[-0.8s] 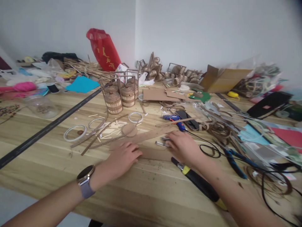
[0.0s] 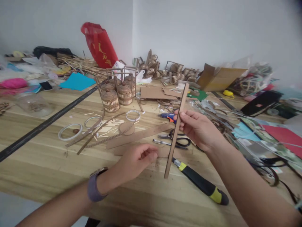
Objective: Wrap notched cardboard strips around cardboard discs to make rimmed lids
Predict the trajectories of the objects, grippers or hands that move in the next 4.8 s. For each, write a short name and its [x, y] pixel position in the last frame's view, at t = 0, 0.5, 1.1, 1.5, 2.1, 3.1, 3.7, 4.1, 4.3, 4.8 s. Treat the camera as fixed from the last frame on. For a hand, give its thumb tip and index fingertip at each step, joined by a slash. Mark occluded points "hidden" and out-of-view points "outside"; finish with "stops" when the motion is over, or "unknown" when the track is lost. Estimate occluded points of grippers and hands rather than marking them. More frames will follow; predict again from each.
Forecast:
narrow straight cardboard strip: [176, 131] [169, 146] [176, 141] [174, 141] [175, 146] [160, 137] [147, 135] [144, 135] [143, 134] [146, 135]
left hand: [157, 154]/[159, 151] [173, 164]/[171, 173] [137, 147]/[134, 135] [140, 151]/[137, 139] [168, 168]/[168, 184] [163, 159]/[162, 166] [161, 152]/[156, 158] [161, 153]/[154, 158] [161, 152]/[154, 158] [162, 155]/[156, 161]
right hand: [178, 112]/[174, 114] [166, 141]/[163, 141] [170, 149]/[167, 150] [169, 151]/[166, 150] [172, 150]/[169, 152] [167, 152]/[163, 150] [163, 164]/[159, 163] [163, 164]/[159, 164] [163, 164]/[159, 164] [165, 164]/[163, 169]

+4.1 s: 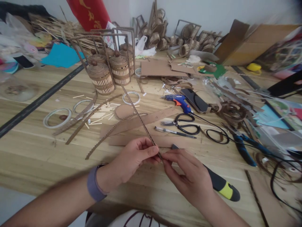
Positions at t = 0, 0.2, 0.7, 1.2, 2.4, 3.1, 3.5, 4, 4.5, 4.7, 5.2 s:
narrow straight cardboard strip: [143, 124] [141, 123] [145, 124] [152, 129] [162, 132] [168, 133] [166, 131] [167, 128] [165, 130] [165, 130] [159, 130]
left hand: [164, 149]/[155, 152] [164, 148]/[155, 152] [166, 151]/[157, 155] [163, 161]/[157, 168] [150, 167]/[149, 171] [154, 169]/[150, 173] [158, 164]/[155, 171] [160, 157]/[160, 169] [161, 160]/[157, 173] [164, 162]/[158, 174] [167, 162]/[161, 167]
right hand: [166, 159]/[161, 160] [166, 159]/[161, 159] [168, 159]/[165, 166] [170, 159]/[168, 166] [162, 161]/[161, 169] [169, 162]/[167, 169] [166, 159]/[165, 159] [166, 156]/[162, 160] [170, 157]/[166, 161] [173, 157]/[169, 163] [169, 161]/[164, 164]

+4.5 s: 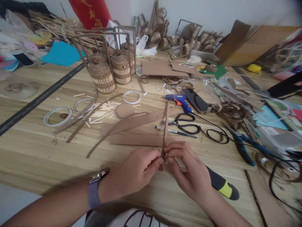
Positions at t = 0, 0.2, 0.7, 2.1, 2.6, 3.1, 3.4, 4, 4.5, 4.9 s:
narrow straight cardboard strip: [166, 129] [166, 130] [160, 129] [166, 128] [162, 132] [160, 135] [161, 133] [164, 135] [169, 130] [170, 130]
left hand: [161, 159]/[158, 171] [164, 160]/[158, 172] [168, 161]/[162, 166] [164, 158]/[163, 172] [167, 159]/[163, 168] [164, 163]/[163, 175] [170, 159]/[167, 168] [168, 168]/[164, 177] [167, 158]/[166, 170] [167, 159]/[167, 173]
right hand: [171, 156]/[167, 160] [174, 156]/[170, 162] [170, 160]/[165, 162] [170, 159]/[164, 160] [170, 160]/[165, 159] [178, 155]/[173, 158] [170, 162]/[166, 162] [177, 161]/[177, 161] [166, 163]/[167, 163] [170, 160]/[169, 161]

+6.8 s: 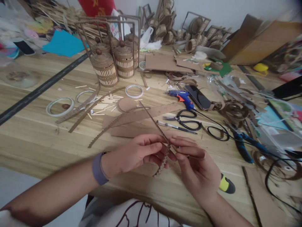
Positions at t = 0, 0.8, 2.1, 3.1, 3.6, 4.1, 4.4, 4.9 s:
narrow straight cardboard strip: [159, 129] [160, 107] [157, 107] [159, 111] [161, 110] [161, 112] [163, 110] [165, 111]
black and yellow utility knife: [223, 182] [223, 182] [184, 143] [185, 155] [186, 156] [191, 154] [189, 154] [190, 157]
left hand: [168, 145]/[171, 151] [166, 143]/[158, 149] [161, 145]/[162, 126] [166, 157]/[165, 118] [165, 158]/[167, 119] [166, 160]/[167, 121] [166, 160]/[168, 121] [167, 163]/[169, 123]
right hand: [175, 153]/[175, 154] [156, 154]/[165, 168] [177, 144]/[174, 135] [182, 157]/[175, 146] [183, 157]/[175, 148] [187, 155]/[179, 146] [187, 156]/[177, 147] [187, 158]/[177, 148]

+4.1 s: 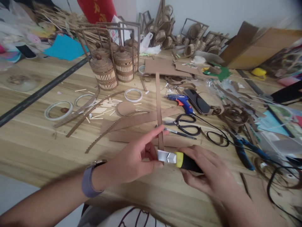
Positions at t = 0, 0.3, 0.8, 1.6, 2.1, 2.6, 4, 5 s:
narrow straight cardboard strip: [159, 118] [161, 116] [163, 117] [164, 119] [163, 122] [169, 120] [166, 120] [165, 120]
black and yellow utility knife: [189, 163] [187, 162] [188, 166] [188, 164] [190, 163] [191, 162] [187, 163] [193, 157]
left hand: [164, 168]/[165, 127] [164, 168]/[166, 127] [165, 171]/[168, 129] [166, 172]/[169, 129] [167, 175]/[168, 129] [166, 161]/[170, 141] [166, 156]/[162, 160] [164, 154]/[161, 162]
right hand: [185, 162]/[177, 153] [186, 163]/[176, 153] [186, 165]/[176, 154] [186, 165]/[176, 155] [187, 163]/[180, 153] [187, 162]/[181, 152] [183, 163]/[177, 153] [188, 157]/[181, 148]

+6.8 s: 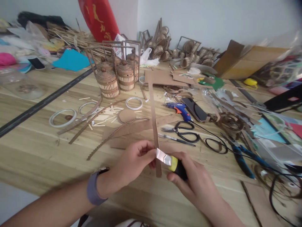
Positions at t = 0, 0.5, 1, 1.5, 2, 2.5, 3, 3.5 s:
narrow straight cardboard strip: [154, 126] [159, 122] [159, 127] [160, 123] [159, 124] [165, 124] [164, 128] [165, 128]
left hand: [162, 152]/[158, 156] [162, 156]/[160, 158] [165, 158]/[161, 162] [163, 158]/[159, 161] [166, 158]/[159, 162] [166, 157]/[158, 164] [163, 157]/[157, 164] [161, 157]/[156, 165]
right hand: [168, 173]/[169, 160] [166, 170]/[169, 160] [170, 166]/[173, 158] [168, 172]/[170, 160] [168, 173]/[169, 161] [167, 174]/[169, 161] [170, 171]/[173, 159] [170, 168]/[173, 159]

